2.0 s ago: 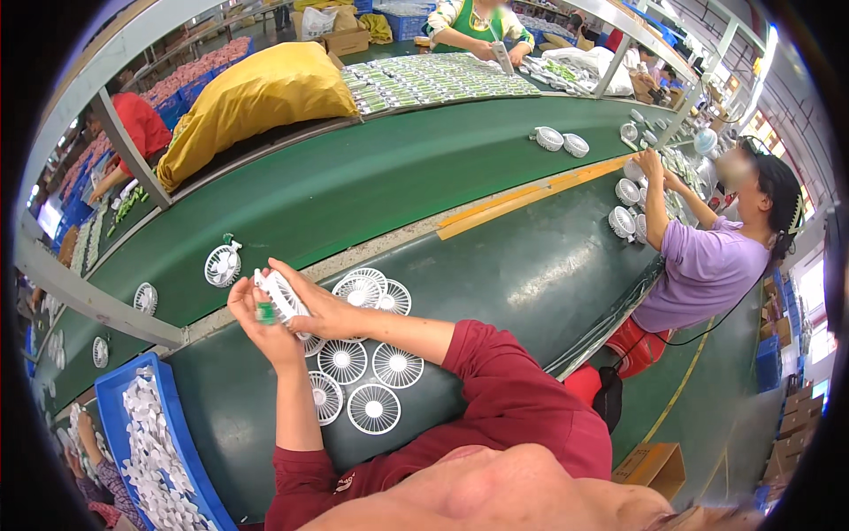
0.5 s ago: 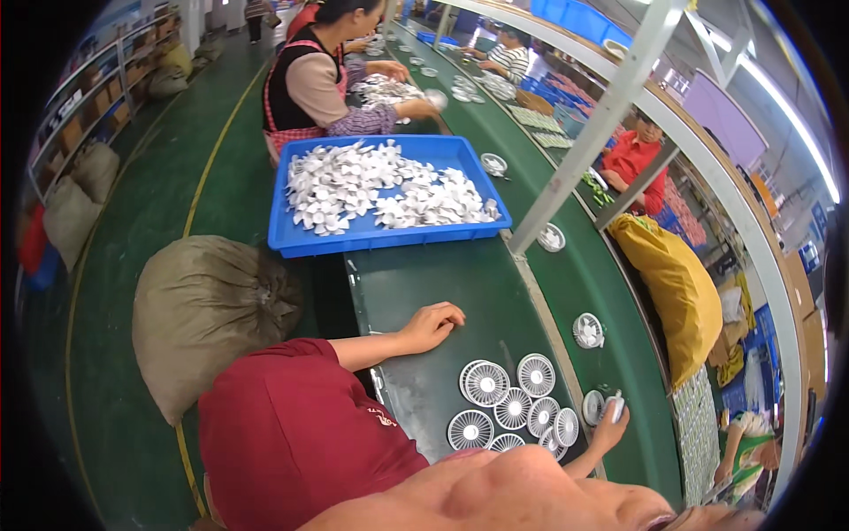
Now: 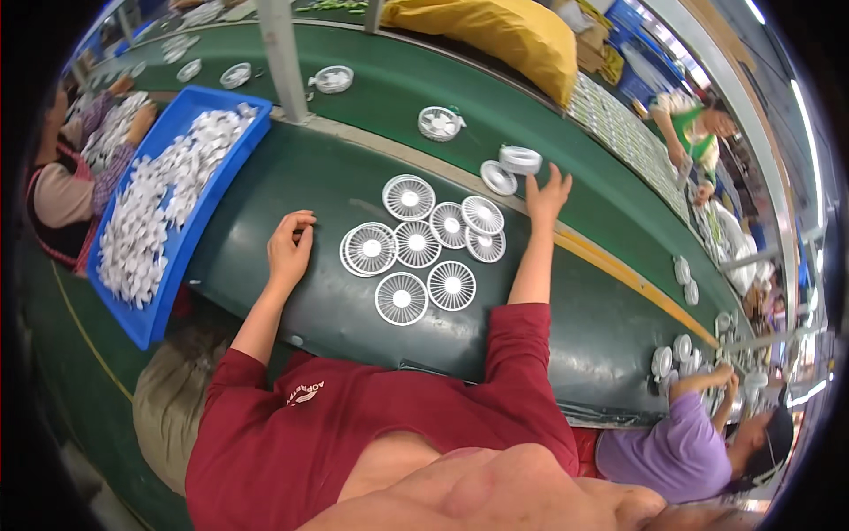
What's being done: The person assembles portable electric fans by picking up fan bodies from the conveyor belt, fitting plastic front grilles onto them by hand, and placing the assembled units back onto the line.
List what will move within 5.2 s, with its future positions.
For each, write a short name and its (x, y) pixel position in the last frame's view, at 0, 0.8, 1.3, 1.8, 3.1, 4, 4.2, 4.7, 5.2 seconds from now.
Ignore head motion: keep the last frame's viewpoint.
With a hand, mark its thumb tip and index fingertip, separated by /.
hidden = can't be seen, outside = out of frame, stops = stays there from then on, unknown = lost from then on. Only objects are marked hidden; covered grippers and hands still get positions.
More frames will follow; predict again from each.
white fan body: (439, 123) (462, 140) (426, 140) (455, 189) (433, 174) (547, 176) (560, 183) stops
white fan body: (333, 80) (333, 80) (333, 80) (333, 80) (333, 80) (333, 80) (448, 114) (410, 122) (434, 134)
white round fan grille: (497, 177) (497, 177) (511, 168) (459, 167) (439, 176) (551, 172) (565, 178) stops
white round fan grille: (482, 215) (482, 215) (482, 215) (482, 215) (482, 215) (482, 215) (482, 215) (486, 222) (498, 183)
left hand: (309, 223)/(312, 218) (446, 133)/(442, 121) (399, 127)/(408, 128) (427, 151)/(450, 158) (419, 154)/(424, 142) (434, 127)/(434, 109) (437, 116)/(454, 106) (409, 109)/(411, 104) (412, 149)/(417, 128)
right hand: (530, 176)/(554, 164) (492, 191)/(504, 183) (502, 175)/(511, 178) (478, 159)/(479, 162) (433, 180)/(441, 146) (526, 172)/(546, 161) (474, 211)/(484, 179) (467, 218)/(480, 198) (493, 169)/(494, 161)

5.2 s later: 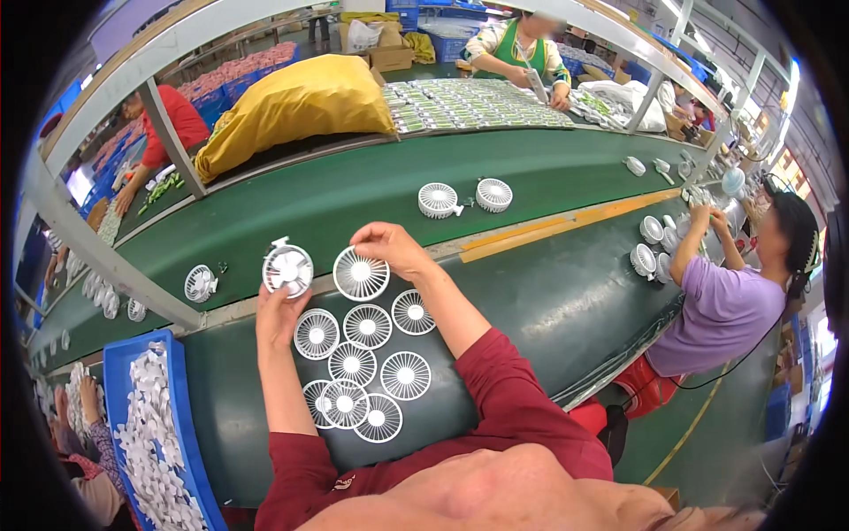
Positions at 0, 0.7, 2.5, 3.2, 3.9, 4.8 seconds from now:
white fan body: (287, 269) (288, 303) (437, 207) stops
white fan body: (200, 283) (200, 283) (249, 272) (311, 285) (299, 293) (380, 208)
white round fan grille: (361, 272) (310, 299) (437, 202) stops
white round fan grille: (316, 333) (316, 333) (313, 336) (315, 282) (306, 292) (387, 201)
left hand: (286, 287)/(279, 264) (287, 276)/(306, 268) (232, 272)/(228, 269) (277, 275)/(304, 262) (296, 294)/(291, 285) (263, 302)/(204, 222)
right hand: (356, 253)/(352, 244) (317, 318)/(301, 269) (328, 348)/(311, 329) (320, 285)/(319, 247) (313, 291)/(303, 270) (388, 246)/(396, 211)

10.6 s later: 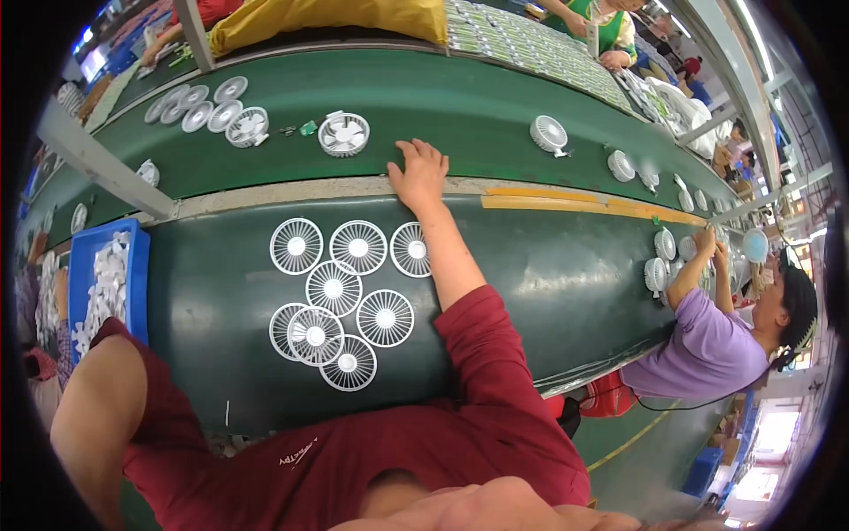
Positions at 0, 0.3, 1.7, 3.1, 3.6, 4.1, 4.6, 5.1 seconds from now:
white fan body: (344, 133) (344, 133) (317, 194) (473, 122) stops
white fan body: (247, 126) (247, 126) (247, 126) (341, 120) (325, 136) (285, 174) (293, 197) (281, 191)
white round fan grille: (358, 247) (358, 247) (326, 191) (474, 117) stops
white round fan grille: (414, 250) (414, 250) (414, 250) (408, 253) (399, 201) (336, 159) (341, 170) (299, 186)
right hand: (386, 166)/(394, 143) (355, 177)/(357, 148) (309, 223)/(324, 194) (403, 279)/(391, 227) (384, 213)/(397, 162) (350, 153)/(356, 110) (359, 151)/(356, 135) (305, 213)/(305, 154)

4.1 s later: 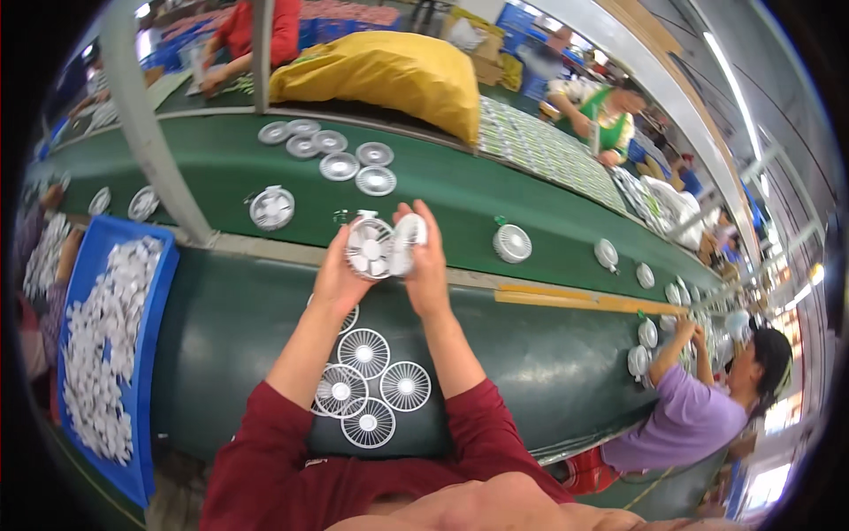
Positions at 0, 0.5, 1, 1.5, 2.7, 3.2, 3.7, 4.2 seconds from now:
white fan body: (370, 248) (373, 269) (372, 262) (372, 255) (553, 250) stops
white fan body: (272, 207) (272, 207) (272, 207) (272, 207) (337, 227) (362, 250) (371, 238) (365, 228)
white round fan grille: (406, 246) (401, 254) (373, 261) (371, 256) (556, 248) stops
white round fan grille: (375, 181) (375, 181) (375, 181) (375, 181) (392, 215) (361, 249) (371, 240) (367, 230)
left hand: (342, 228)/(365, 219) (354, 238)/(373, 232) (345, 237)/(364, 234) (335, 244)/(337, 224) (309, 218)/(308, 215) (317, 225)/(346, 225) (326, 232)/(320, 211) (326, 238)/(316, 214)
right hand: (412, 241)/(415, 204) (409, 239)/(407, 224) (357, 282)/(366, 231) (352, 273)/(360, 232) (390, 217)/(395, 214) (350, 251)/(351, 217) (342, 248)/(343, 216) (340, 246)/(339, 222)

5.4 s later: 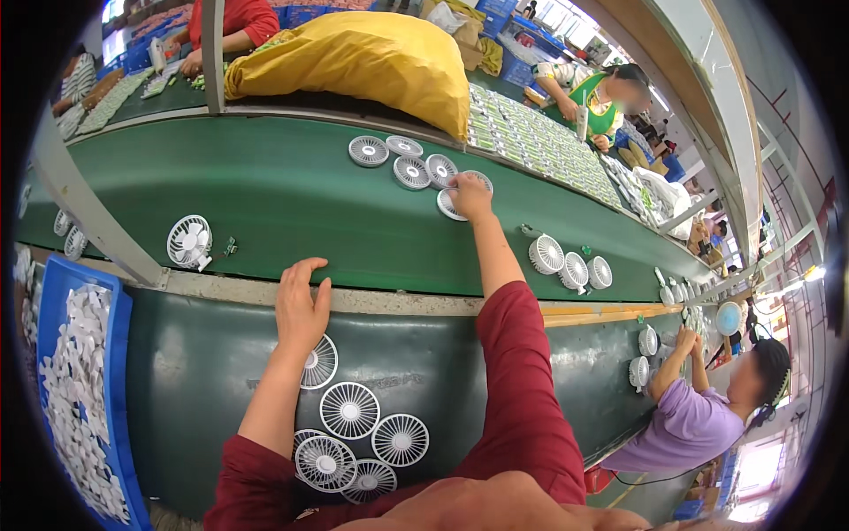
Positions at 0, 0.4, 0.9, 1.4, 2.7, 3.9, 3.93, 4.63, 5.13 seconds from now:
white fan body: (190, 242) (190, 242) (190, 242) (190, 242) (287, 251) (329, 344) (329, 343) (355, 314) (500, 268)
white round fan grille: (452, 204) (358, 297) stops
white round fan grille: (478, 183) (445, 270) (453, 405) (453, 405) (453, 405) (453, 405) (453, 405) (453, 405) hidden
white round fan grille: (440, 171) (411, 232) (400, 400) stops
white round fan grille: (413, 171) (413, 171) (411, 171) (408, 210) (438, 367) (438, 367) (438, 367) (438, 367) hidden
white round fan grille: (367, 151) (367, 151) (367, 151) (356, 233) (436, 363) (344, 358) (345, 357) (363, 321) (503, 264)
left hand: (324, 282)/(319, 264) (328, 282)/(324, 263) (326, 285)/(320, 266) (327, 278)/(322, 261) (279, 224)/(292, 204) (291, 283)/(323, 280) (291, 284)/(322, 281) (318, 302)/(304, 266) (333, 436)/(335, 408)
right hand: (449, 193)/(449, 185) (433, 255)/(430, 248) (400, 181)/(411, 146) (416, 241)/(420, 229) (425, 319)/(413, 294) (315, 355)/(323, 306) (313, 357)/(325, 304) (342, 320)/(361, 268) (391, 372)/(404, 337)

